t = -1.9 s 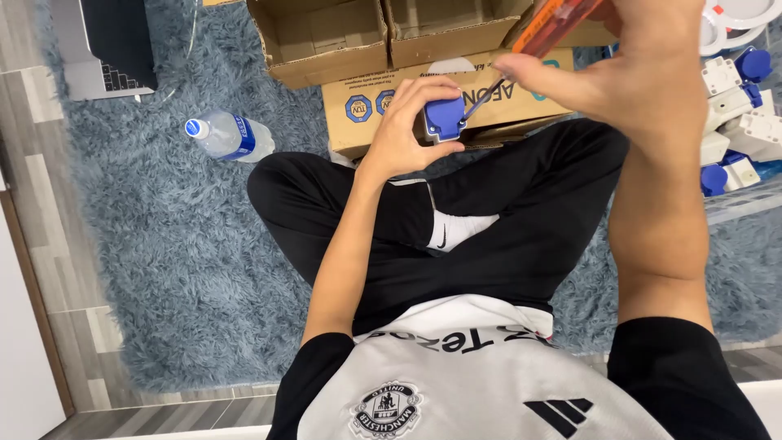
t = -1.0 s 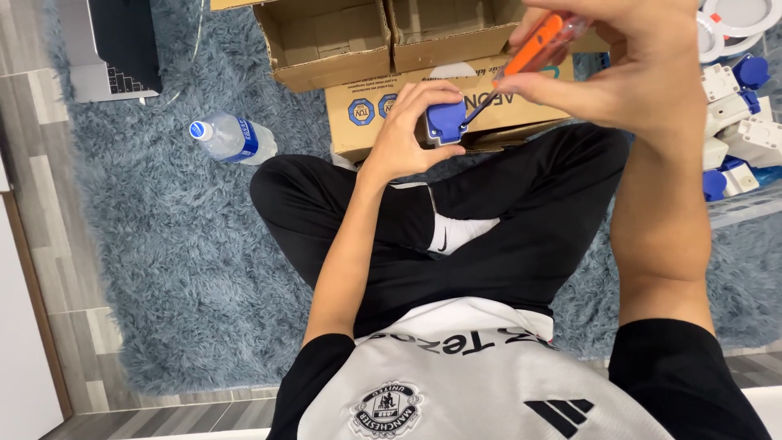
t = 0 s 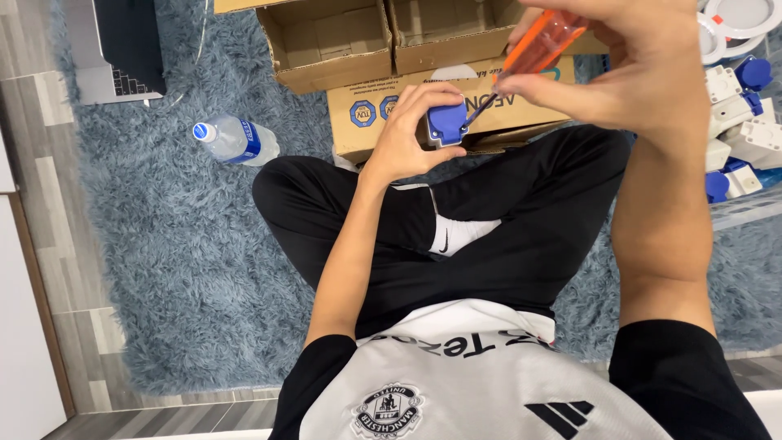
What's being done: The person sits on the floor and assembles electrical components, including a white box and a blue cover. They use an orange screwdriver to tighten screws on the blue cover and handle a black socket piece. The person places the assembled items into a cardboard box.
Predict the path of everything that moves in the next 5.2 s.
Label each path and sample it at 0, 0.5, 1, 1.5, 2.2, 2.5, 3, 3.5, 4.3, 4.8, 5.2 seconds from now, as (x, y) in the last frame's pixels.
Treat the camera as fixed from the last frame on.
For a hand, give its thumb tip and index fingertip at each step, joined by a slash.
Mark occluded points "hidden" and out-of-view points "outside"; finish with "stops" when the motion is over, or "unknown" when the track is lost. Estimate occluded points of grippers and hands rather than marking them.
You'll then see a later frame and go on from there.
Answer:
orange screwdriver: (523, 64) (530, 68) (517, 67) (526, 67) (514, 66) (513, 68) (511, 73) (549, 93) (520, 209) (501, 211) (510, 220)
assembled white socket box with blue cover: (446, 123) (446, 124) (445, 125) (445, 125) (446, 126) (445, 126) (446, 124) (448, 126) (461, 180) (458, 205) (458, 209)
left hand: (470, 153)/(460, 103) (470, 154)/(460, 103) (469, 154)/(461, 103) (469, 155)/(459, 104) (470, 153)/(461, 103) (470, 154)/(461, 103) (470, 155)/(459, 103) (470, 154)/(463, 103) (473, 216)/(454, 146) (460, 238)/(441, 159) (459, 238)/(451, 186)
right hand: (498, 91)/(521, 17) (464, 70)/(520, 6) (516, 96)/(516, 6) (455, 93)/(524, 5) (486, 90)/(507, 12) (459, 77)/(506, 15) (492, 104)/(512, 11) (524, 112)/(586, 24) (509, 163)/(492, 151) (467, 232)/(475, 177) (477, 234)/(482, 167)

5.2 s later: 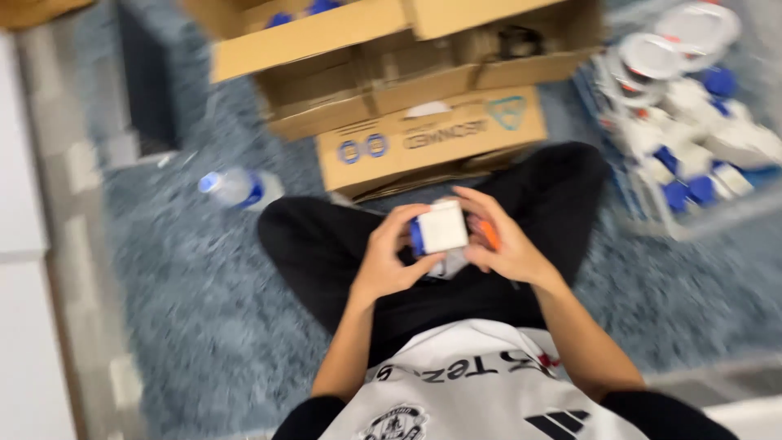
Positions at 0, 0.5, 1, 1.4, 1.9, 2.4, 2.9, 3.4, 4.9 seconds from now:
orange screwdriver: (489, 236) (495, 242) (489, 241) (494, 249) (497, 252) (499, 241) (486, 240) (487, 239) (595, 189)
assembled white socket box with blue cover: (439, 230) (446, 239) (449, 236) (454, 236) (449, 241) (449, 238) (436, 235) (410, 216) (552, 178)
left hand: (442, 257)/(429, 209) (445, 257)/(436, 207) (459, 268)/(439, 206) (453, 255)/(444, 216) (452, 267)/(439, 215) (451, 261)/(439, 218) (441, 257)/(414, 214) (424, 239)/(386, 198) (458, 259)/(458, 225)
right hand: (460, 252)/(458, 190) (458, 256)/(457, 205) (462, 254)/(460, 201) (467, 273)/(470, 193) (463, 264)/(462, 221) (468, 254)/(461, 208) (454, 259)/(457, 195) (465, 242)/(454, 211) (550, 197)/(571, 155)

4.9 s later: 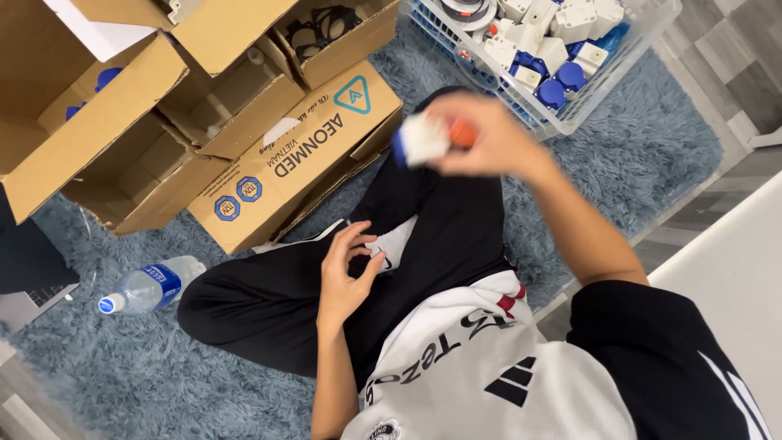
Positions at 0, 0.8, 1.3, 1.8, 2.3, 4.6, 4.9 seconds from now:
orange screwdriver: (462, 133) outside (460, 164) (493, 156) (493, 169) (433, 231) (433, 231)
assembled white socket box with blue cover: (420, 141) outside hidden hidden hidden hidden hidden
left hand: (382, 254)/(366, 223) (383, 259)/(376, 234) (264, 243)/(244, 222) (72, 67)/(21, 51) (82, 95)/(86, 90) (308, 192)/(272, 181) (306, 192)/(260, 166)
right hand: (429, 159)/(425, 112) outside (451, 145)/(459, 133) (494, 159)/(499, 148) (488, 170)/(490, 158) unknown

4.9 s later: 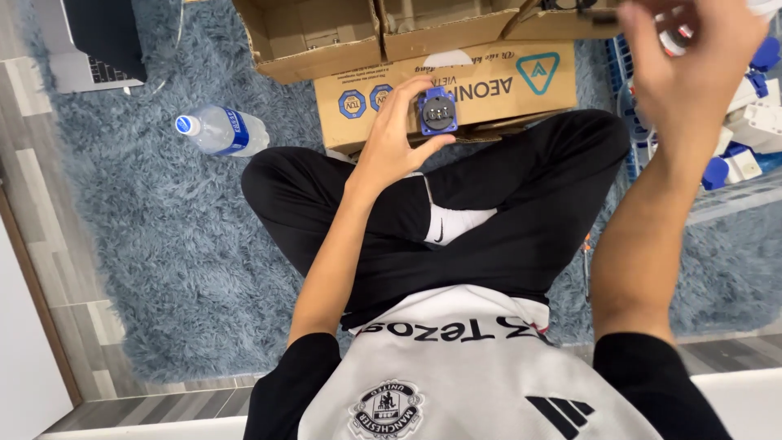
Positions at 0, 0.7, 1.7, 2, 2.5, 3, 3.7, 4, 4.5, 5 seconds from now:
blue socket cover with black insert: (437, 112) (438, 107) (440, 108) (441, 108) (441, 107) (442, 111) (439, 111) (442, 115) (450, 146) (455, 162)
black rubber gasket: hidden (451, 133) (440, 104) (441, 103) (440, 103) (441, 107) (439, 106) (441, 110) (449, 140) (453, 155)
left hand: (454, 138)/(431, 87) (433, 142)/(438, 138) (422, 118)/(430, 118) (425, 117)/(431, 117) (426, 116)/(430, 118) (425, 124)/(428, 128) (444, 144)/(425, 114) (447, 135)/(436, 94) (456, 164)/(434, 123) (458, 179)/(437, 145)

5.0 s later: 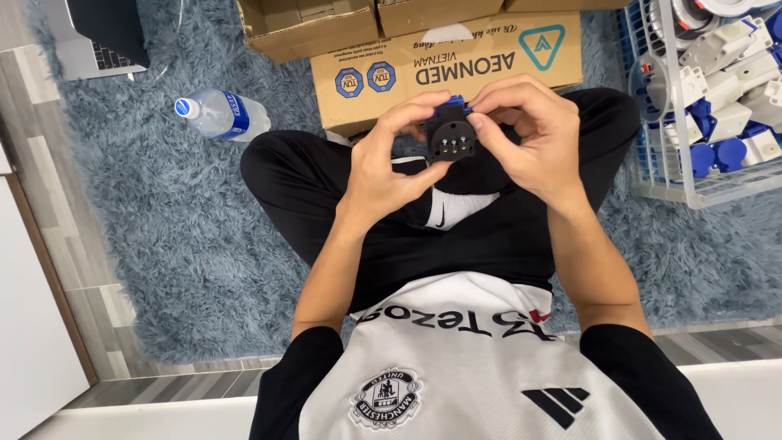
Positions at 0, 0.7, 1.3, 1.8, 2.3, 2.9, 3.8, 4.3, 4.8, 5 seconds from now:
blue socket cover with black insert: (451, 132) (445, 132) (422, 138) (431, 150) (421, 150) (392, 92) (447, 61) (444, 73) (430, 123) (432, 139)
black rubber gasket: (450, 126) (444, 126) (416, 136) (426, 149) (418, 147) hidden hidden hidden hidden hidden
white plastic housing box: hidden hidden hidden hidden outside (449, 70) (429, 59) (439, 45) (424, 90) (426, 107)
left hand: (455, 151)/(431, 113) (452, 144)/(436, 118) (439, 151)/(421, 111) (439, 167)/(438, 125) (430, 168)/(417, 126) (413, 121)/(373, 52) (451, 78)/(443, 20) (454, 96)/(431, 16) (443, 144)/(409, 65) (442, 162)/(411, 80)
right hand: (471, 114)/(475, 111) (460, 146)/(466, 117) unknown

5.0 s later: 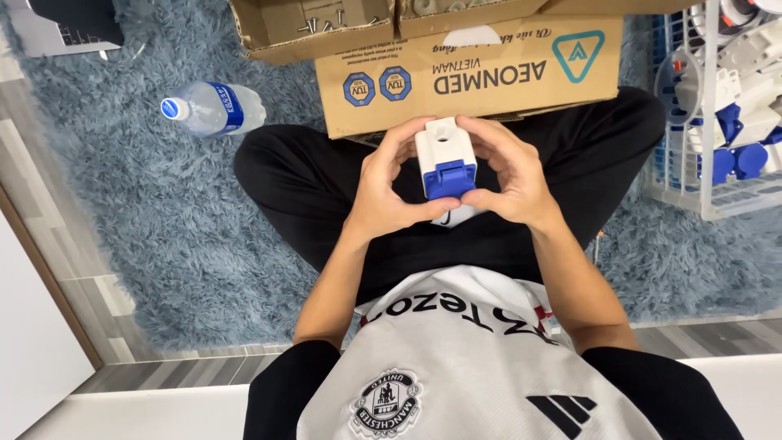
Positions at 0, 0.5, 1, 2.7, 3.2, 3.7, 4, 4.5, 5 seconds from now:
blue socket cover with black insert: (450, 181) (447, 194) (451, 206) (393, 215) (402, 218) (399, 212) (394, 201) (404, 204) (417, 212)
white plastic housing box: (445, 145) (443, 159) (445, 175) (384, 181) (394, 183) (399, 174) (401, 166) (406, 171) (419, 180)
small white threaded plug: hidden hidden hidden hidden hidden (504, 27) (466, 158) (446, 184) (456, 191)
left hand: (461, 209)/(429, 115) (456, 221)/(428, 130) (461, 234)/(435, 144) (407, 226)/(368, 155) (413, 229)/(379, 156) (405, 228)/(373, 151) (396, 218)/(374, 141) (406, 221)/(382, 146) (425, 231)/(400, 156)
right hand: (458, 200)/(461, 119) (456, 211)/(463, 138) (451, 221)/(460, 150) unknown

